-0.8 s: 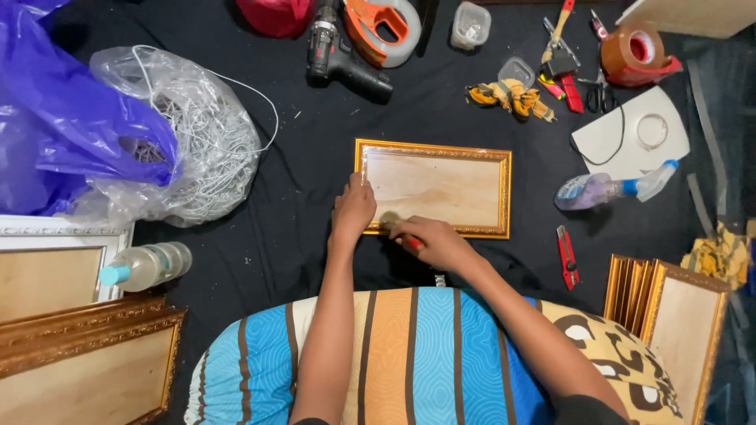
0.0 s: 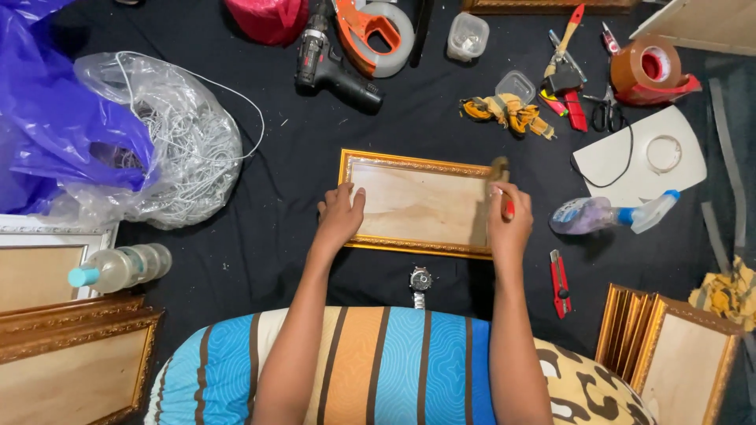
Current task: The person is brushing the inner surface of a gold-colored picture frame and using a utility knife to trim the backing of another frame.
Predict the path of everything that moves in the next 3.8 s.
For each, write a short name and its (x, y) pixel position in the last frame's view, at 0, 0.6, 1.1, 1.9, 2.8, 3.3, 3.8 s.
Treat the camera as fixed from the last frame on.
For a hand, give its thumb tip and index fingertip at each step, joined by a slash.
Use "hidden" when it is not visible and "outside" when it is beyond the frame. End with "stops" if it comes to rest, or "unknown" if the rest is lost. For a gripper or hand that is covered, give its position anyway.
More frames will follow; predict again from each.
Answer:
red-handled paintbrush: (503, 191) (465, 193) (482, 192) (426, 195) (402, 199) (373, 210) (379, 213)
left hand: (362, 192)/(353, 189) (364, 190)/(355, 185) (358, 186)/(355, 181) (356, 189)/(354, 187) (342, 183)/(340, 183) stops
right hand: (484, 192)/(483, 184) (458, 203)/(455, 191) (470, 203)/(468, 192) (425, 207)/(417, 202) (406, 204)/(398, 198) (382, 214)/(373, 208) (391, 212)/(382, 209)

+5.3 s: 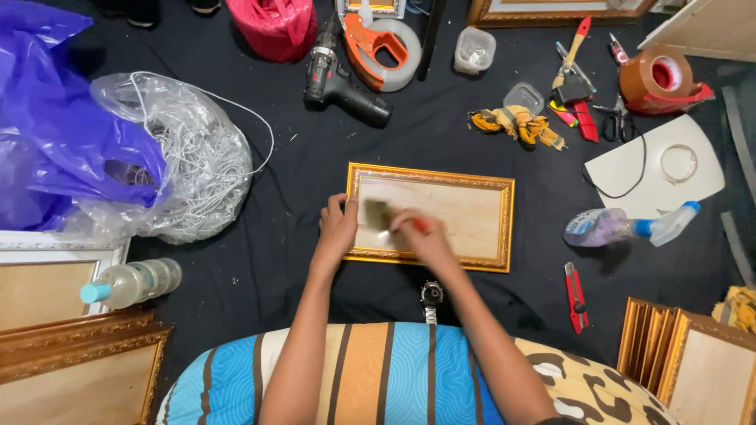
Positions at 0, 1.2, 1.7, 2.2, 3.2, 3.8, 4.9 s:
red-handled paintbrush: (397, 220) (385, 239) (478, 191) (457, 199) (438, 213) (487, 201) (395, 230)
left hand: (358, 198)/(350, 200) (349, 194)/(348, 195) (343, 195)/(343, 196) (344, 196)/(342, 198) (355, 192)/(350, 193) (367, 198)/(355, 194) (363, 201)/(348, 196)
right hand: (408, 229)/(400, 231) (387, 244)/(383, 247) (460, 207)/(451, 207) (452, 210)/(446, 211) (425, 227)/(420, 225) (472, 213)/(464, 215) (399, 233)/(390, 218)

